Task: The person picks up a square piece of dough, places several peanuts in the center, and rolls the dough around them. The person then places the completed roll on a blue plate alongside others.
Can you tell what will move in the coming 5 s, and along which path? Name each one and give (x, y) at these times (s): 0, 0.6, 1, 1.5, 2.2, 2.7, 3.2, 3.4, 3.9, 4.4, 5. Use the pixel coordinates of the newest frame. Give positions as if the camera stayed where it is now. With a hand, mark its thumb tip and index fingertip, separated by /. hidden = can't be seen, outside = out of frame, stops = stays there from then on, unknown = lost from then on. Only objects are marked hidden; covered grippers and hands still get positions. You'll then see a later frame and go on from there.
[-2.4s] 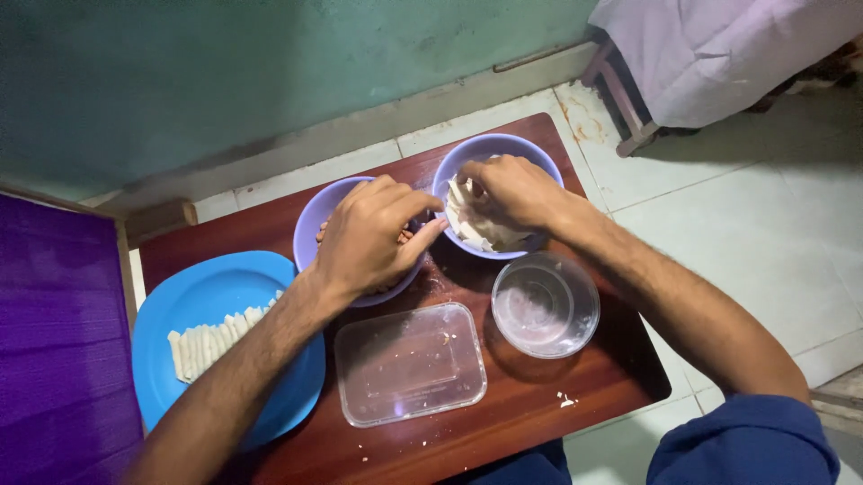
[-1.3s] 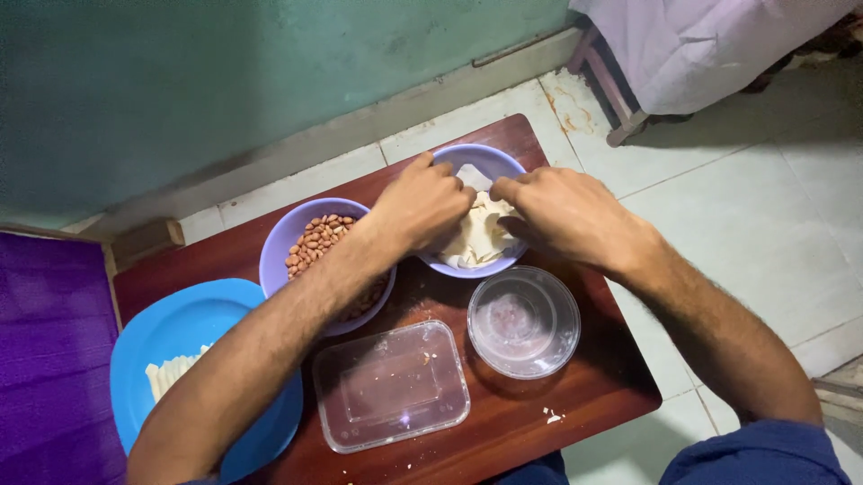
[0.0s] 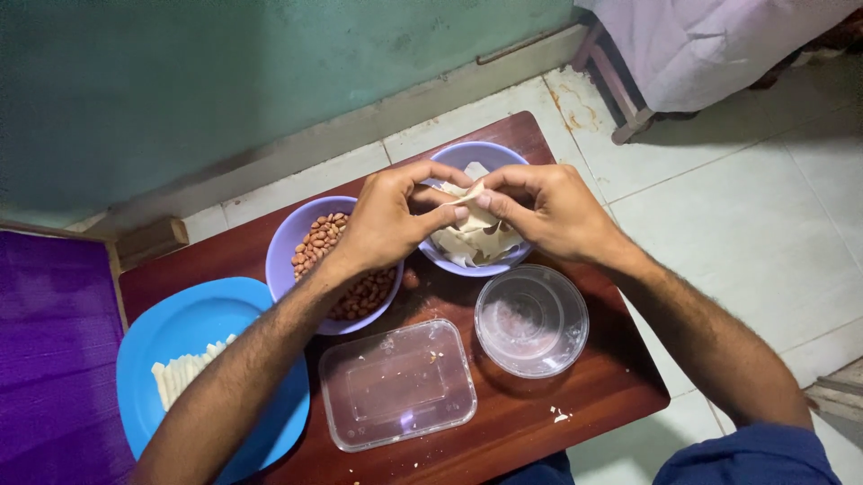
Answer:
square piece of dough: (471, 198) (472, 205) (480, 207) (469, 226) (401, 421) (387, 425) (385, 387) (387, 377) (391, 376) stops
left hand: (465, 216)/(472, 181) (458, 211)/(466, 180) (462, 216)/(470, 220) (459, 277)/(459, 246) (393, 436)/(390, 430) (376, 449)/(383, 438) (407, 454)/(395, 412) (415, 443)/(393, 401) (413, 436)/(392, 403) (397, 419)/(389, 393) (403, 411)/(389, 401)
right hand: (482, 195)/(468, 196) (483, 211)/(474, 192) (475, 213)/(465, 182) (471, 223)/(471, 154) (396, 411)/(372, 368) (386, 406)/(368, 376) (418, 416)/(391, 392) (415, 468)/(387, 387) (421, 467)/(385, 387) (414, 445)/(390, 385) (409, 433)/(405, 387)

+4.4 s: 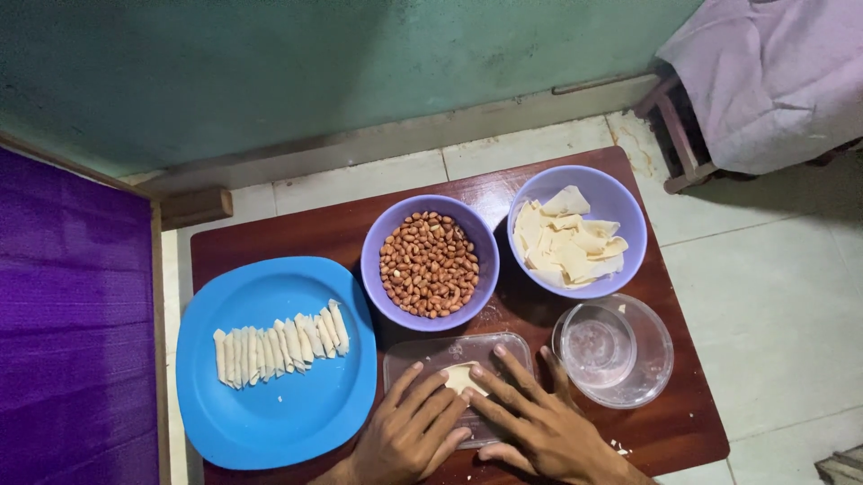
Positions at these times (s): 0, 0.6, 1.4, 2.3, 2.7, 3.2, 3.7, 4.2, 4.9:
square piece of dough: (462, 380) (463, 380) (461, 381) (464, 401) (469, 404) (467, 398) stops
left hand: (470, 425)/(465, 398) (471, 419)/(459, 406) (467, 423)/(456, 408) (478, 451)/(465, 419) (479, 462)/(462, 424) (481, 483)/(470, 422) outside/(469, 423) (458, 445)/(469, 417) (456, 463)/(451, 425)
right hand: (476, 455)/(466, 390) (472, 442)/(475, 395) (475, 441)/(477, 398) (475, 463)/(482, 421) (477, 459)/(481, 423) (478, 459)/(480, 423) (479, 453)/(480, 420) (484, 443)/(478, 419) (530, 475)/(507, 432)

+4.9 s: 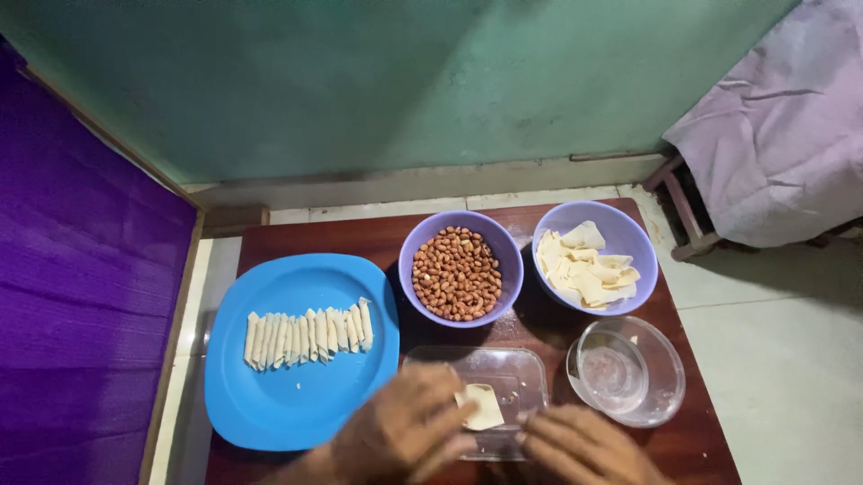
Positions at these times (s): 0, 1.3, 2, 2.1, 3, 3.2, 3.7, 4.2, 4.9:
bunch of peanuts: (456, 273) hidden (462, 265) (462, 265) (458, 256) (463, 271) (464, 258) (459, 273) (461, 267)
left hand: (476, 443)/(475, 404) (449, 290)/(451, 242) (447, 297)/(450, 238) (456, 307)/(453, 236) (444, 268)/(449, 232) (443, 279)/(450, 240) (433, 308)/(447, 248) (428, 292)/(445, 234) (449, 276)/(454, 236)
right hand: (544, 482)/(522, 436) (460, 302)/(458, 248) (484, 265)/(473, 236) (473, 265)/(470, 241) (462, 231)/(466, 221) (491, 265)/(483, 241) (487, 303)/(449, 287) (505, 267)/(463, 237) (457, 236)/(459, 233)

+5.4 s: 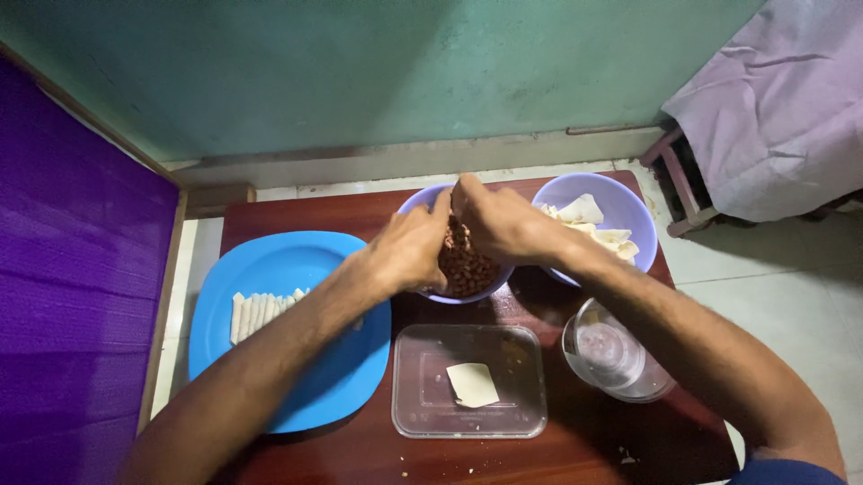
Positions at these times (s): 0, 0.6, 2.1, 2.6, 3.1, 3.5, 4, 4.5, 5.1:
left hand: (438, 285)/(445, 192) (438, 252)/(452, 207) (429, 264)/(432, 229) (426, 259)/(433, 230) (433, 260)/(430, 250) (427, 260)/(428, 264) (436, 281)/(440, 279) (422, 270)/(422, 270) (414, 271)/(411, 262)
right hand: (472, 226)/(466, 204) (450, 216)/(455, 211) (467, 271)/(466, 253) (474, 247)/(474, 237) (485, 266)/(484, 266) (498, 272)/(500, 267) (503, 272)/(502, 263) (482, 269)/(481, 258) (484, 246)/(469, 237)

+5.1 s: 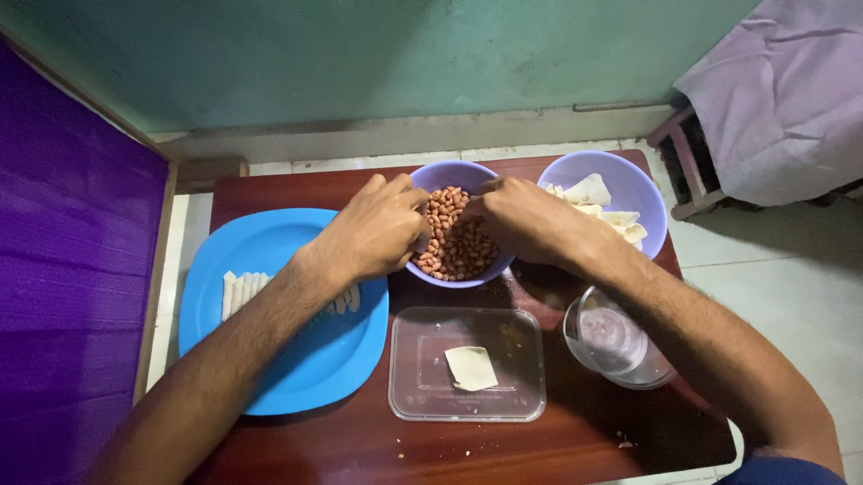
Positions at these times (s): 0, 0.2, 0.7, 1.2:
bunch of peanuts: (452, 234) (451, 233) (456, 244) (455, 212)
left hand: (412, 251)/(409, 241) (420, 246)/(421, 235) (440, 274)/(456, 182) (442, 237)/(452, 181)
right hand: (486, 226)/(470, 216) (481, 234)/(469, 214) (466, 259)/(453, 223) (456, 227)/(443, 192)

